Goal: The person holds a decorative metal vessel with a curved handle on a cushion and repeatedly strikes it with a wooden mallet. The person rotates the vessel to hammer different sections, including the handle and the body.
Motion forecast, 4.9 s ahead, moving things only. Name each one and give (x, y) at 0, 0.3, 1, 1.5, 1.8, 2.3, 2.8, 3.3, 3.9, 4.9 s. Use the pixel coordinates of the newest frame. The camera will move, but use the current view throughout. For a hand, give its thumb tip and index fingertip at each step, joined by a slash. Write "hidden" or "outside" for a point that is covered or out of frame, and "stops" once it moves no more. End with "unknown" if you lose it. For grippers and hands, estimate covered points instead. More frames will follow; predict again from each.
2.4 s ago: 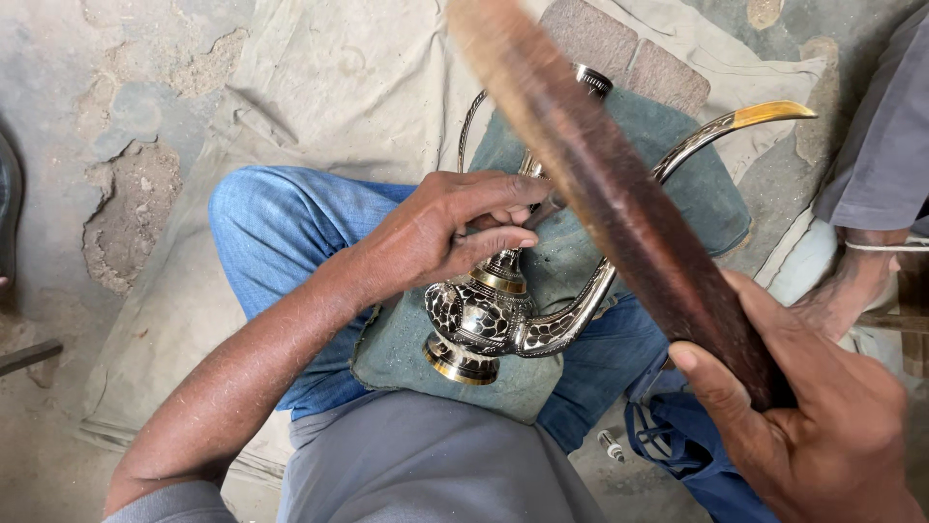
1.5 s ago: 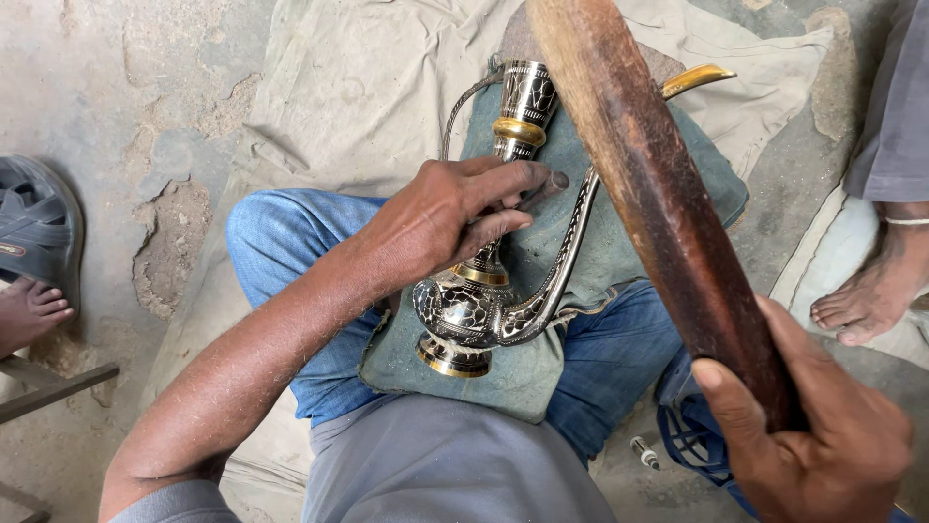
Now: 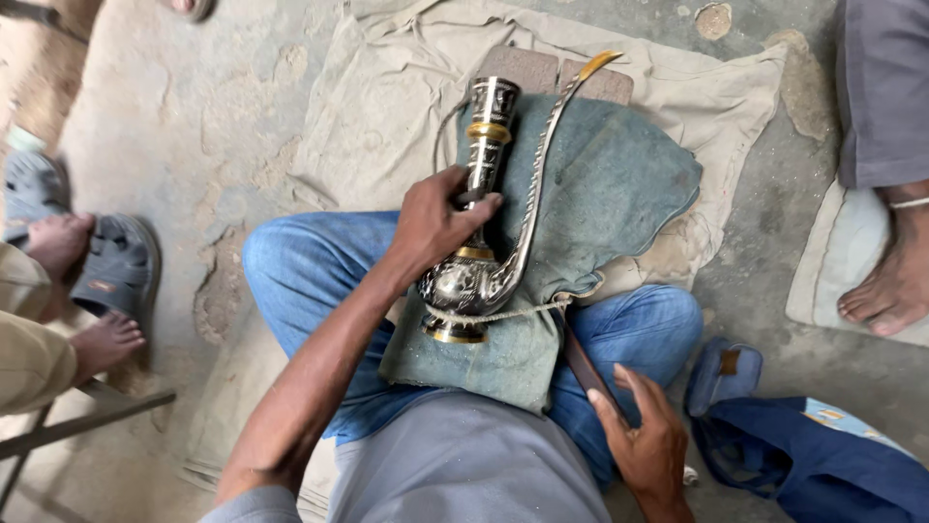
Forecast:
engraved metal ewer: (476, 232) (409, 259) (523, 258) stops
wooden mallet stick: (592, 378) (574, 375) (574, 375) (574, 375) (563, 393) (711, 343) (808, 336) (828, 377) (686, 319) (597, 152)
small metal chisel: hidden (370, 241) (427, 228) (470, 218) (497, 212) (587, 235) (593, 248) (592, 259) (479, 186) (512, 192)
left hand: (502, 198)/(475, 189) (417, 251)/(446, 219) (566, 181)/(560, 227) (364, 213)/(377, 192) (501, 239)/(511, 206) (564, 261)/(605, 222) (563, 269)/(619, 233) (562, 271)/(612, 249) (486, 218)/(491, 184) (535, 223)/(508, 208)
right hand: (598, 396)/(622, 369) (586, 363)/(596, 336) (574, 300)/(591, 275) (609, 303)/(625, 271) (552, 373)/(568, 300) (669, 406)/(703, 366) (716, 374)/(733, 387) (739, 356)/(756, 362) (646, 376)/(667, 355) (751, 210)/(744, 159)

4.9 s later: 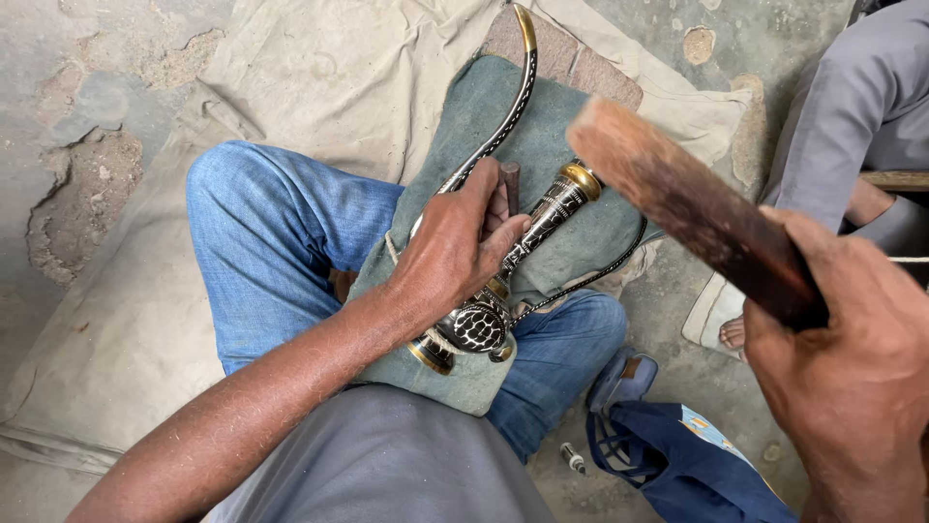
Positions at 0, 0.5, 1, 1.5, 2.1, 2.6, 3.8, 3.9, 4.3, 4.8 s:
wooden mallet stick: (704, 215) (691, 182) (761, 111) (658, 196) (680, 182) (821, 91) (701, 142) (664, 168) (667, 179) (788, 208)
small metal chisel: (509, 189) (509, 191) (519, 191) (518, 196) (522, 188) (522, 186) (526, 185) (526, 186) (531, 187) (558, 186)
left hand: (526, 229)/(501, 206) (529, 232)/(497, 210) (531, 230)/(509, 200) (530, 232)/(511, 199) (529, 226)/(515, 188) (530, 223)/(519, 179) (533, 222)/(522, 176) (533, 222)/(524, 177) (532, 224)/(525, 174) (560, 229)/(562, 169)
right hand: (758, 276)/(774, 229) (794, 258)/(791, 207) (768, 215)/(789, 160) (758, 276)/(753, 179) (763, 244)/(767, 178) (749, 196)/(785, 159) (766, 232)/(785, 178) (755, 245)/(747, 173) (749, 244)/(759, 177) (712, 288)/(750, 238)

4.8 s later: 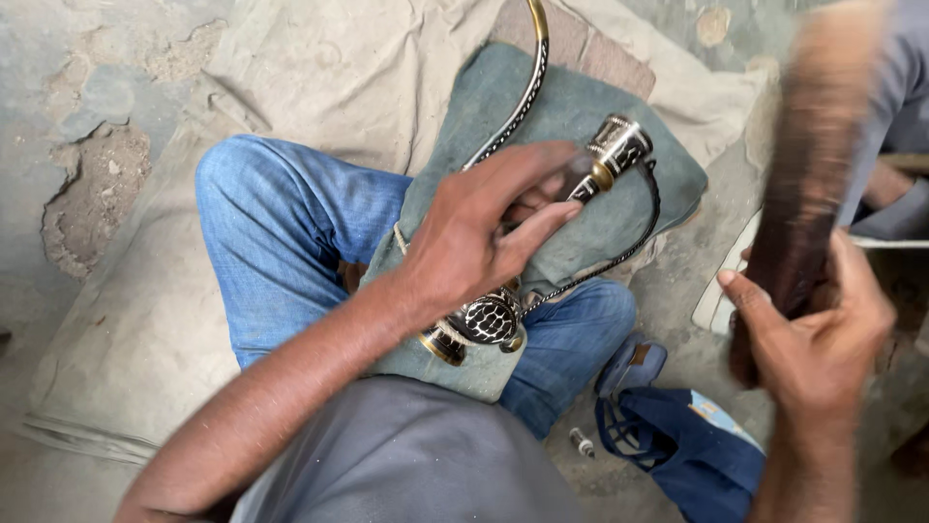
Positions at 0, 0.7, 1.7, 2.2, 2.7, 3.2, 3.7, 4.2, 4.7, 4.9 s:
wooden mallet stick: (806, 196) (629, 372) (644, 384) (582, 362) (582, 352) (580, 363) (581, 359) (610, 359) (736, 313) (797, 297)
small metal chisel: (569, 177) (597, 269) (618, 157) (507, 167) (574, 209) (594, 152) (477, 135) (606, 180) (635, 206) (637, 198)
left hand: (571, 220)/(574, 159) (575, 282)/(632, 256) (595, 189)/(646, 133) (500, 212)/(511, 158) (551, 236)/(574, 193) (583, 185)/(603, 146) (489, 158)/(490, 135) (604, 207)/(626, 172) (613, 221)/(658, 195) (618, 212)/(656, 187)
right hand: (725, 277)/(765, 226) (578, 390)/(606, 377) (583, 365)/(604, 365) (553, 336)/(564, 334) (560, 325)/(562, 325) (551, 334)/(564, 336) (552, 337)/(564, 335) (581, 358)/(598, 335) (672, 339)/(703, 325) (708, 309)/(737, 299)

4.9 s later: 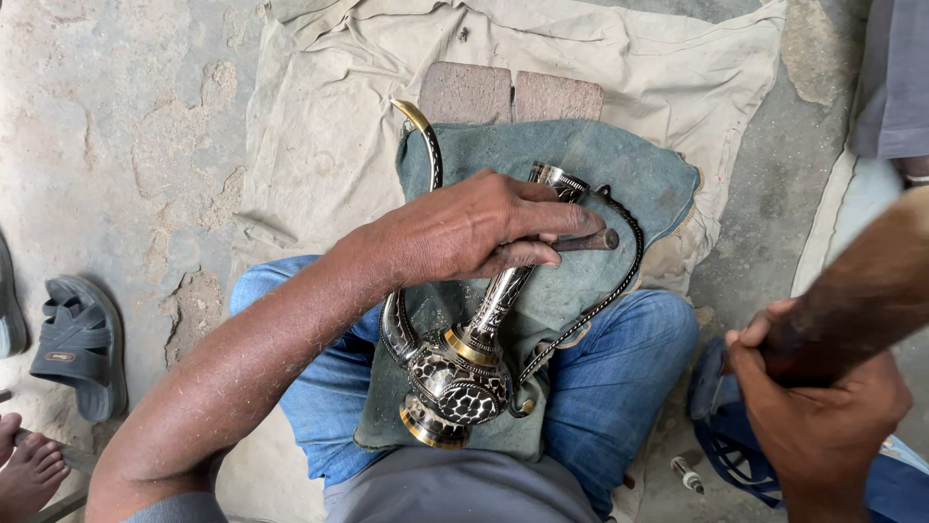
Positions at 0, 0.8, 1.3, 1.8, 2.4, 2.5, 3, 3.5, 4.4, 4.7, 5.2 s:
engraved metal ewer: (488, 315) (488, 315) (488, 315) (488, 315) (488, 315) (488, 315) (488, 315) (488, 315) (488, 315) (488, 315) (434, 309)
wooden mallet stick: (849, 298) (786, 284) (707, 288) (693, 279) (846, 353) (855, 233) (668, 232) (784, 191) (605, 230) (619, 292) (582, 305)
small metal chisel: (584, 243) (587, 249) (589, 252) (584, 249) (547, 207) (560, 220) (560, 216) (563, 215) (540, 268) (362, 239) (376, 254)
left hand: (566, 264)/(604, 224) (567, 271)/(608, 237) (566, 272)/(607, 231) (568, 265)/(608, 222) (552, 248)/(530, 219) (554, 256)/(549, 226) (554, 254)/(566, 207) (556, 252)/(570, 201) (531, 271)/(549, 238) (373, 278)/(379, 241) (387, 279)/(394, 257)
right hand: (737, 330)/(769, 312) (753, 326)/(781, 302) (733, 338)/(762, 296) (734, 319)/(746, 303) (749, 363)/(823, 291) (722, 351)/(805, 256) (728, 315)/(763, 227) (711, 293)/(770, 200) (656, 312)/(693, 238) (569, 357)/(591, 321) (510, 396)/(524, 347)

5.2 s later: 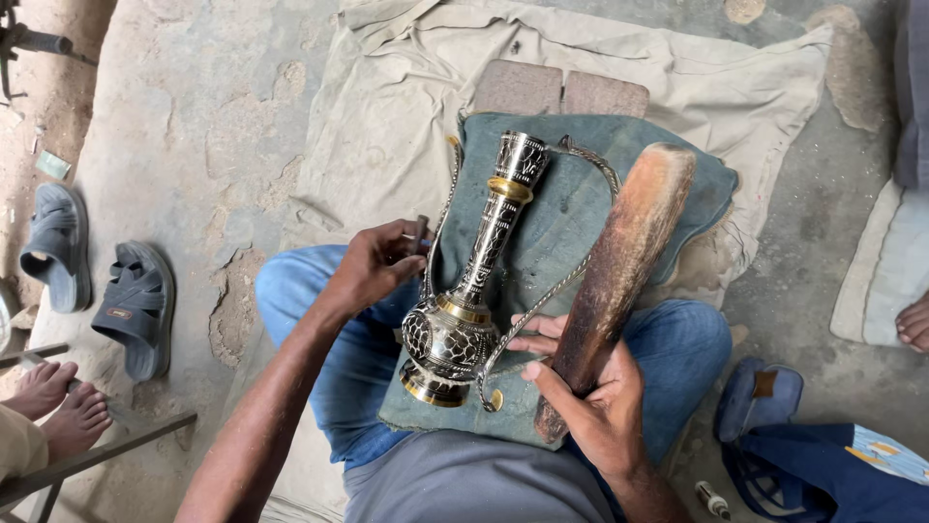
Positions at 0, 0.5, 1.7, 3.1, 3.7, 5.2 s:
wooden mallet stick: (617, 291) (743, 246) (662, 201) (815, 125) (734, 91) (723, 204)
small metal chisel: (420, 235) (519, 184) (546, 179) (505, 158) (520, 166) (520, 174)
left hand: (428, 260)/(435, 239) (520, 221)/(529, 179) (537, 212)/(546, 165) (516, 198)/(512, 148) (522, 205)/(516, 145) (520, 206)/(527, 154)
right hand: (539, 374)/(557, 328) (650, 366)/(693, 301) (676, 335)/(726, 239) (720, 284)/(754, 224) (793, 221)/(777, 154) (840, 267)/(846, 224)

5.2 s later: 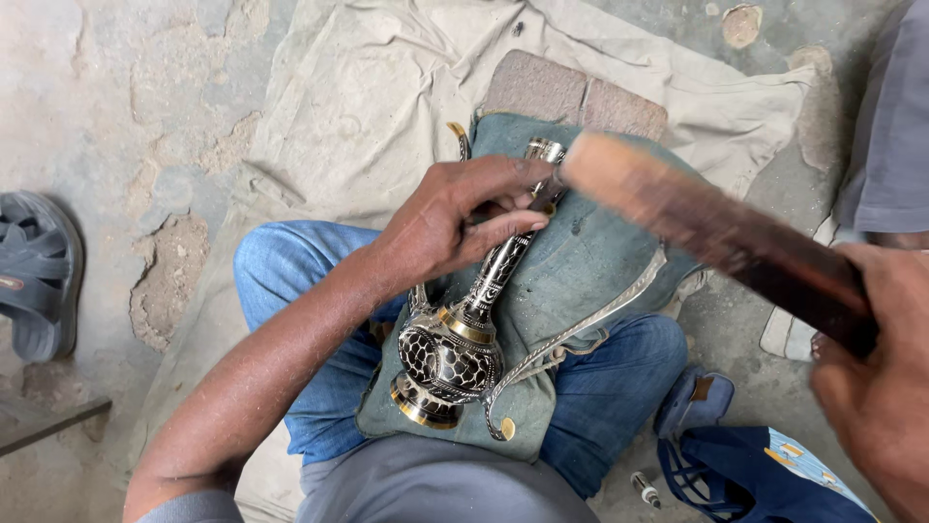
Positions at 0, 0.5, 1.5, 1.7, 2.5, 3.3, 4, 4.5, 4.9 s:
engraved metal ewer: (480, 298) (480, 298) (479, 309) (475, 290) (552, 324) stops
wooden mallet stick: (721, 240) (884, 237) (693, 350) (627, 403) (628, 393) (755, 399) (876, 222) (899, 189) (876, 193)
small metal chisel: (546, 193) (535, 201) (487, 245) hidden hidden (596, 188) (648, 206) stops
left hand: (540, 227)/(557, 173) (535, 237)/(539, 186) (504, 279)/(485, 237) (504, 286)/(484, 244) (603, 300)/(610, 307) (605, 223)/(625, 204) (635, 251)/(664, 185) stops
right hand: (820, 316)/(834, 279) (757, 344)/(783, 298) (641, 372)/(661, 366) (588, 413)/(607, 394) (589, 400)/(605, 394) (676, 421)/(704, 404) outside outside/(911, 244) outside/(913, 269)

